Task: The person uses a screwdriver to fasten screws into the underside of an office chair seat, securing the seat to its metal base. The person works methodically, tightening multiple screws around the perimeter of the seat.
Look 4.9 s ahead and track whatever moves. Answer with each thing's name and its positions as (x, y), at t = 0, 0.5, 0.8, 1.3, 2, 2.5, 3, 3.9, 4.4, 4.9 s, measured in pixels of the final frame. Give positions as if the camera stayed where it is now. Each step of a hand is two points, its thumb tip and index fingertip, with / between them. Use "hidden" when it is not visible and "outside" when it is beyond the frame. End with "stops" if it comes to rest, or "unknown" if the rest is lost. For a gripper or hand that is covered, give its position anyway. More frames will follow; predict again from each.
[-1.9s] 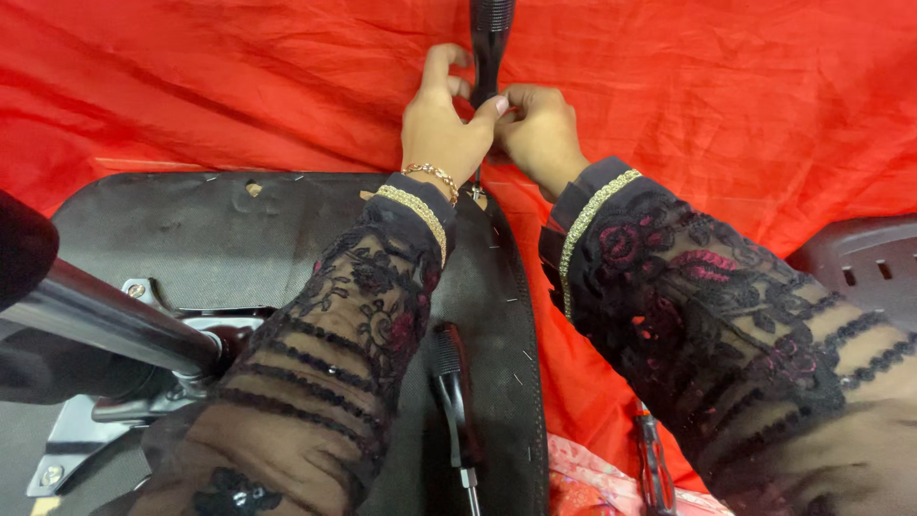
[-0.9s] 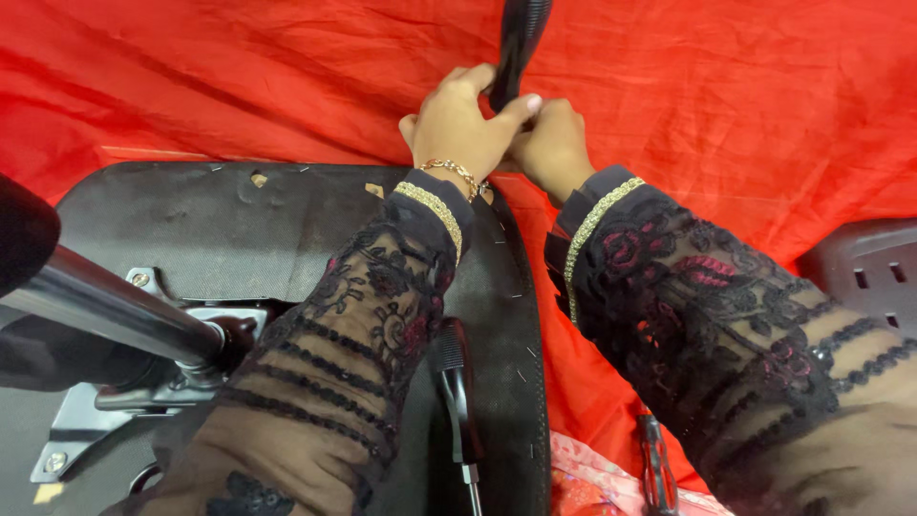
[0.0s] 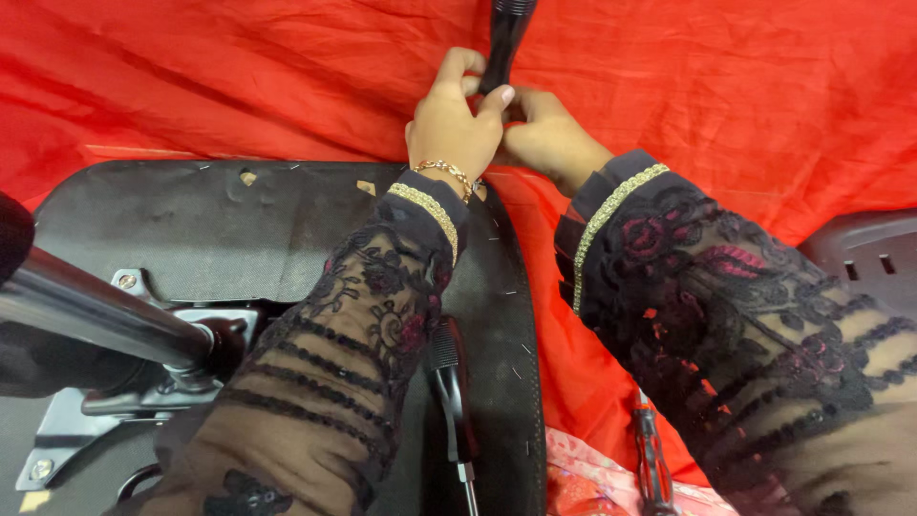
left hand: (504, 91)/(481, 64) (486, 92)/(469, 72) (515, 72)/(476, 58) (516, 86)/(475, 61) (501, 85)/(478, 57) (506, 96)/(483, 68) (522, 91)/(485, 74) (527, 88)/(485, 63) (507, 92)/(485, 67) (512, 84)/(482, 60)
right hand: (492, 127)/(481, 109) (495, 97)/(482, 70) (497, 84)/(497, 75) (496, 105)/(494, 104) (500, 100)/(498, 114) (488, 110)/(482, 108) (505, 109)/(503, 114) (508, 110)/(497, 113) (489, 110)/(488, 112) (501, 98)/(504, 119)

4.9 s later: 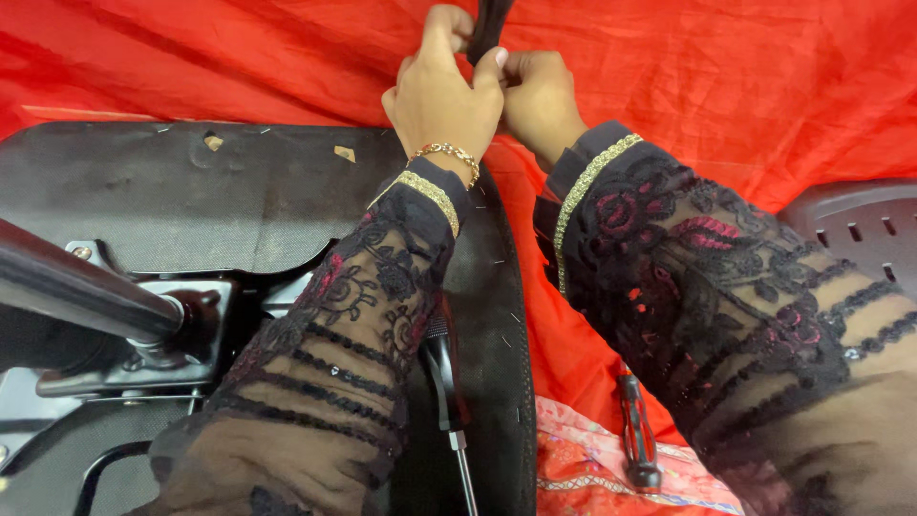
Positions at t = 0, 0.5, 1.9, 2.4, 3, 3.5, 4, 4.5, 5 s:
black-handled Phillips screwdriver: (484, 40) (479, 48) (477, 33) (480, 29) (501, 27) (498, 23) (505, 28) (482, 26) (485, 27)
left hand: (497, 51)/(465, 24) (504, 51)/(472, 32) (495, 44)/(461, 18) (507, 39)/(469, 27) (451, 107)/(456, 88) (469, 164)/(455, 151) (473, 164)/(453, 140) (463, 165)/(465, 150) (465, 165)/(462, 149)
right hand: (486, 67)/(488, 91) (484, 62)/(475, 71) (485, 55)/(480, 55) (479, 77)/(482, 53) (469, 66)/(480, 35) (472, 57)/(472, 38) (467, 53)/(489, 26) (444, 56)/(487, 39) (463, 48)/(481, 35)

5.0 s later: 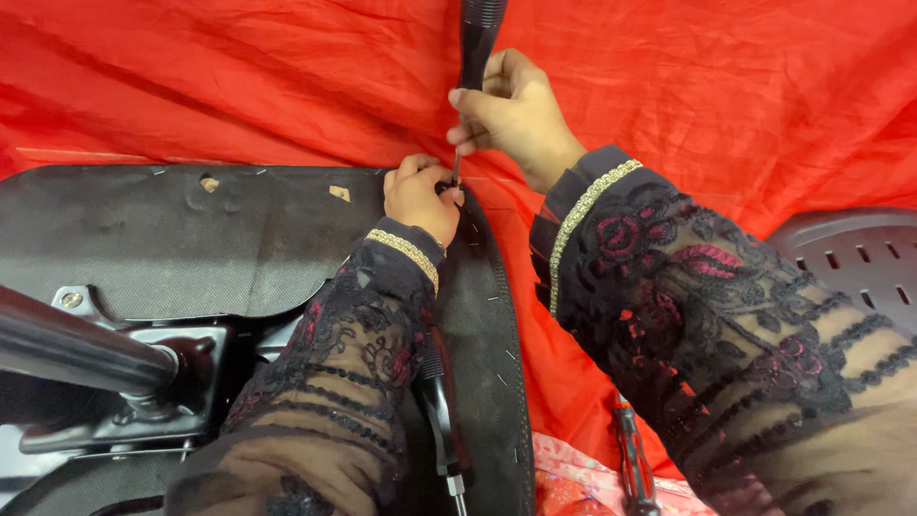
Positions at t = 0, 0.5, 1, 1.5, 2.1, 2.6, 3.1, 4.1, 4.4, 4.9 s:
black-handled Phillips screwdriver: (473, 69) (484, 67) (485, 67) (463, 72) (480, 73) (491, 79) (478, 78) (494, 73) (478, 75) (489, 69)
right hand: (452, 88)/(469, 76) (470, 92)/(464, 78) (469, 85)/(463, 79) (442, 101)/(445, 90) (454, 105)/(457, 90) (443, 113)/(470, 86) (442, 114)/(466, 104) (459, 99)/(473, 85) (449, 95)/(455, 88) (450, 92)/(463, 86)

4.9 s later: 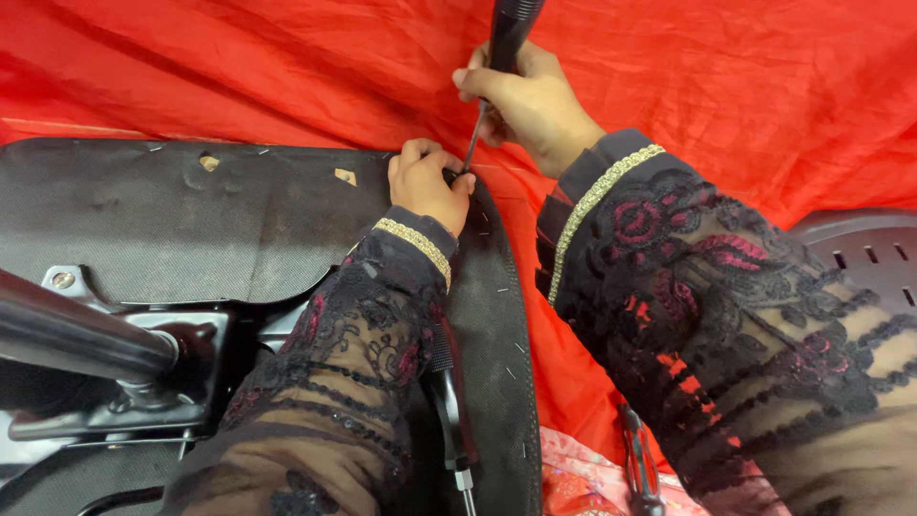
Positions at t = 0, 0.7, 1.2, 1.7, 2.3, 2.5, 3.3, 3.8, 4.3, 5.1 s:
black-handled Phillips screwdriver: (503, 54) (485, 56) (488, 58) (505, 54) (497, 51) (493, 53) (491, 57) (477, 60) (482, 54) (500, 54)
left hand: (469, 181)/(458, 172) (464, 183)/(460, 170) (469, 183)/(459, 171) (470, 181)/(458, 166) (464, 182)/(460, 170) (468, 182)/(459, 171) (479, 179)/(461, 165) (478, 177)/(462, 161) (476, 167)/(466, 155) (474, 168)/(471, 152)
right hand: (462, 77)/(475, 71) (452, 66)/(477, 64) (445, 75)/(480, 67) (491, 83)/(479, 64) (483, 89)/(475, 62) (478, 88)/(474, 59) (460, 102)/(463, 80) (460, 109)/(473, 94) (468, 117)/(465, 105) (477, 117)/(468, 103)

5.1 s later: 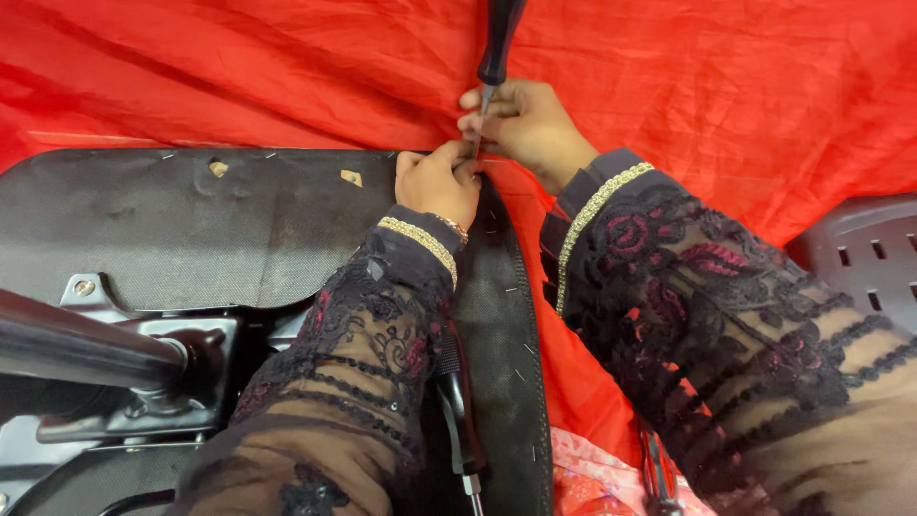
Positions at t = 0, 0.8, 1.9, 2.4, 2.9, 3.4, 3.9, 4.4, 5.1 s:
right hand: (474, 119)/(466, 106) (473, 124)/(483, 114) (470, 126)/(462, 112) (468, 122)/(485, 118) (476, 110)/(468, 94) (473, 119)/(478, 112) (470, 121)/(487, 118) (477, 113)/(485, 64) (468, 119)/(476, 91)

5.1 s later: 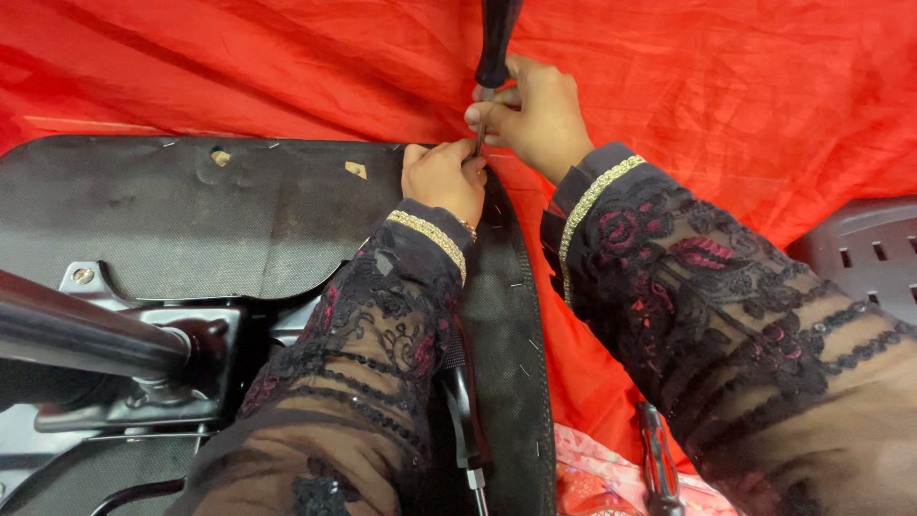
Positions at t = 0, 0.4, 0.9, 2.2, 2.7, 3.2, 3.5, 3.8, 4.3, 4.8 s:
black-handled Phillips screwdriver: (493, 57) (509, 60) (592, 111) (598, 247) (590, 230) (608, 174) (584, 158) (555, 145) (495, 119) (503, 118)
silver bolt: hidden hidden hidden (402, 374) (422, 363) (400, 268) (390, 221) (381, 180) (380, 179) (374, 186)
left hand: (480, 160)/(478, 152) (484, 163)/(482, 152) (449, 193)/(464, 175) (397, 375)/(413, 350) (421, 375)/(433, 350) (422, 192)/(422, 187) (380, 168)/(373, 165) (378, 165)/(368, 160) (377, 170)/(371, 160) (367, 167)/(361, 160)
right hand: (476, 111)/(484, 83) (479, 111)/(495, 98) (523, 148)/(539, 141) (535, 278)/(544, 239) (533, 263)/(546, 224) (575, 166)/(568, 177) (560, 153)/(549, 158) (528, 149)/(520, 149) (474, 130)/(488, 107) (485, 118)/(490, 117)

